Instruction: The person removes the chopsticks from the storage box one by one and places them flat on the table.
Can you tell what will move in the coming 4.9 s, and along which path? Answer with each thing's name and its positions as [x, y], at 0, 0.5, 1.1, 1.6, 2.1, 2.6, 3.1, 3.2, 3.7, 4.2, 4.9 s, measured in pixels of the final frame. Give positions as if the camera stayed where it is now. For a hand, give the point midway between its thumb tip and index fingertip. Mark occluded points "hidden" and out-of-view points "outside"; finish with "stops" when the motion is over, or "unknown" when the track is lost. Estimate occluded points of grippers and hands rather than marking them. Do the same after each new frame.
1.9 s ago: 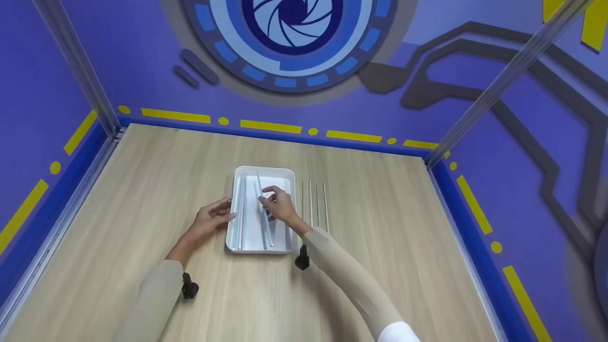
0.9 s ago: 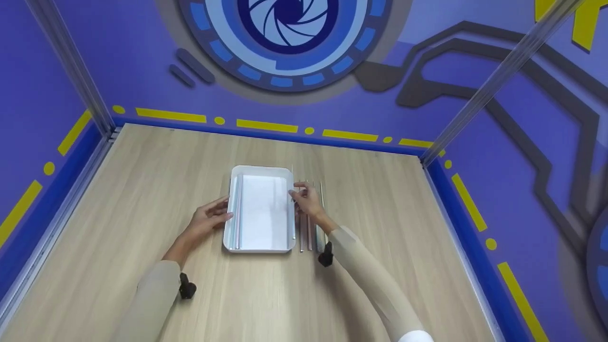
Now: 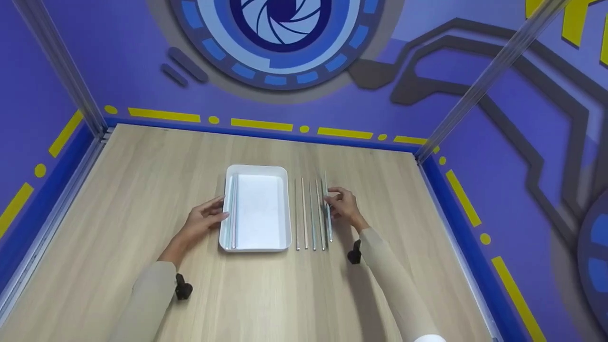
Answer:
light blue chopstick: [237, 212] [237, 212] [237, 212] [237, 212] [237, 212] [237, 212] [237, 211] [238, 211] [248, 211] [254, 210] [257, 208]
right hand: [330, 198] [329, 204] [328, 207] [329, 200] [301, 187] [254, 199] [240, 206] [241, 206] [249, 207] [255, 205] [259, 201]

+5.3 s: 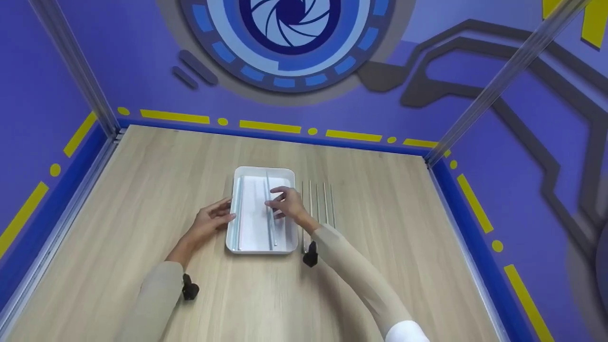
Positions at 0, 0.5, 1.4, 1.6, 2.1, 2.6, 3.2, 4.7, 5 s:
light blue chopstick: [270, 209] [280, 206] [311, 205] [320, 206] [338, 212] stops
right hand: [272, 201] [282, 200] [313, 198] [322, 199] [339, 205] [344, 210] [343, 213] [311, 193] [286, 192]

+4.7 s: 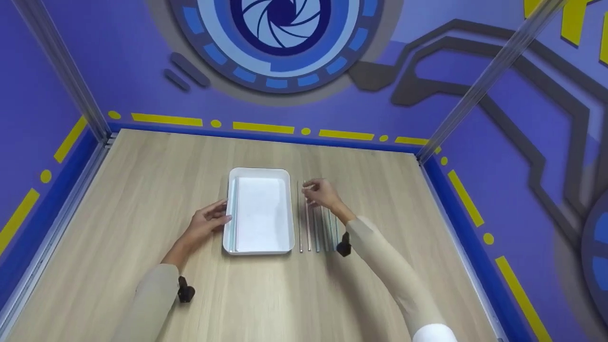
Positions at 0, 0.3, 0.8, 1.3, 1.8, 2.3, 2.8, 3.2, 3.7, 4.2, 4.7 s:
pink chopstick: [237, 215] [237, 215] [237, 215] [238, 214] [252, 214] [259, 213] [266, 211] [276, 209] [290, 202] [311, 202] [333, 209]
right hand: [306, 193] [281, 192] [244, 210] [244, 211] [254, 212] [261, 210] [268, 201] [277, 198] [291, 196] [313, 195] [336, 202]

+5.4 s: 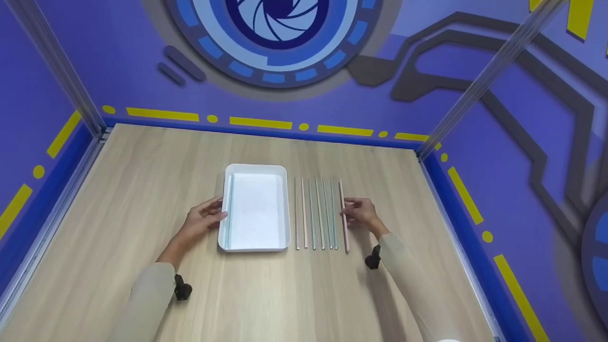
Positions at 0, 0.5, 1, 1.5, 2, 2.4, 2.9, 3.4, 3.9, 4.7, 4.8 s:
pale green chopstick: [231, 211] [231, 211] [231, 211] [231, 211] [231, 211] [231, 211] [231, 211] [231, 211] [232, 211] [247, 212] [248, 211]
right hand: [347, 209] [345, 209] [345, 209] [346, 209] [319, 198] [288, 194] [252, 207] [237, 208] [238, 209] [249, 211] [250, 211]

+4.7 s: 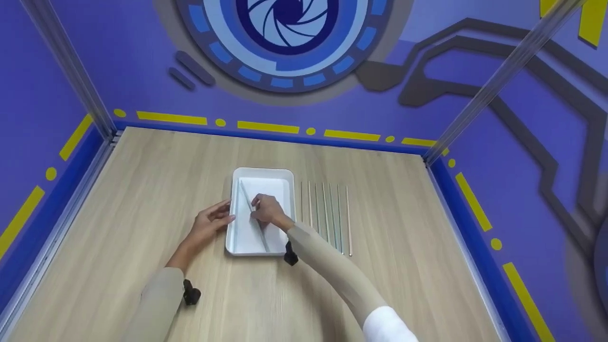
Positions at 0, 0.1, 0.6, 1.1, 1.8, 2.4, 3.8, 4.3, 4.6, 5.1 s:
pale green chopstick: [254, 216] [255, 215] [262, 213] [272, 208] [298, 203] [327, 208] [356, 219] stops
right hand: [256, 215] [257, 214] [264, 206] [274, 199] [300, 196] [330, 200] [358, 214] [358, 214] [358, 213] [358, 208]

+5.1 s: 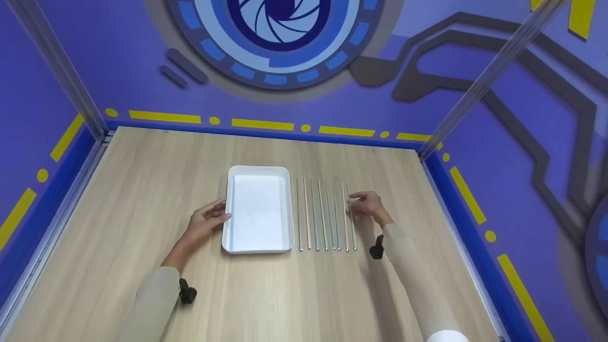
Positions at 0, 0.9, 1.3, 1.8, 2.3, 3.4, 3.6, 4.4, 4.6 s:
pale blue-green chopstick: [232, 212] [232, 212] [231, 212] [235, 214] [252, 215] [265, 210] [269, 208] [315, 196] [328, 197]
right hand: [354, 204] [261, 202] [239, 208] [240, 210] [251, 213] [267, 204] [271, 202] [318, 189] [332, 190]

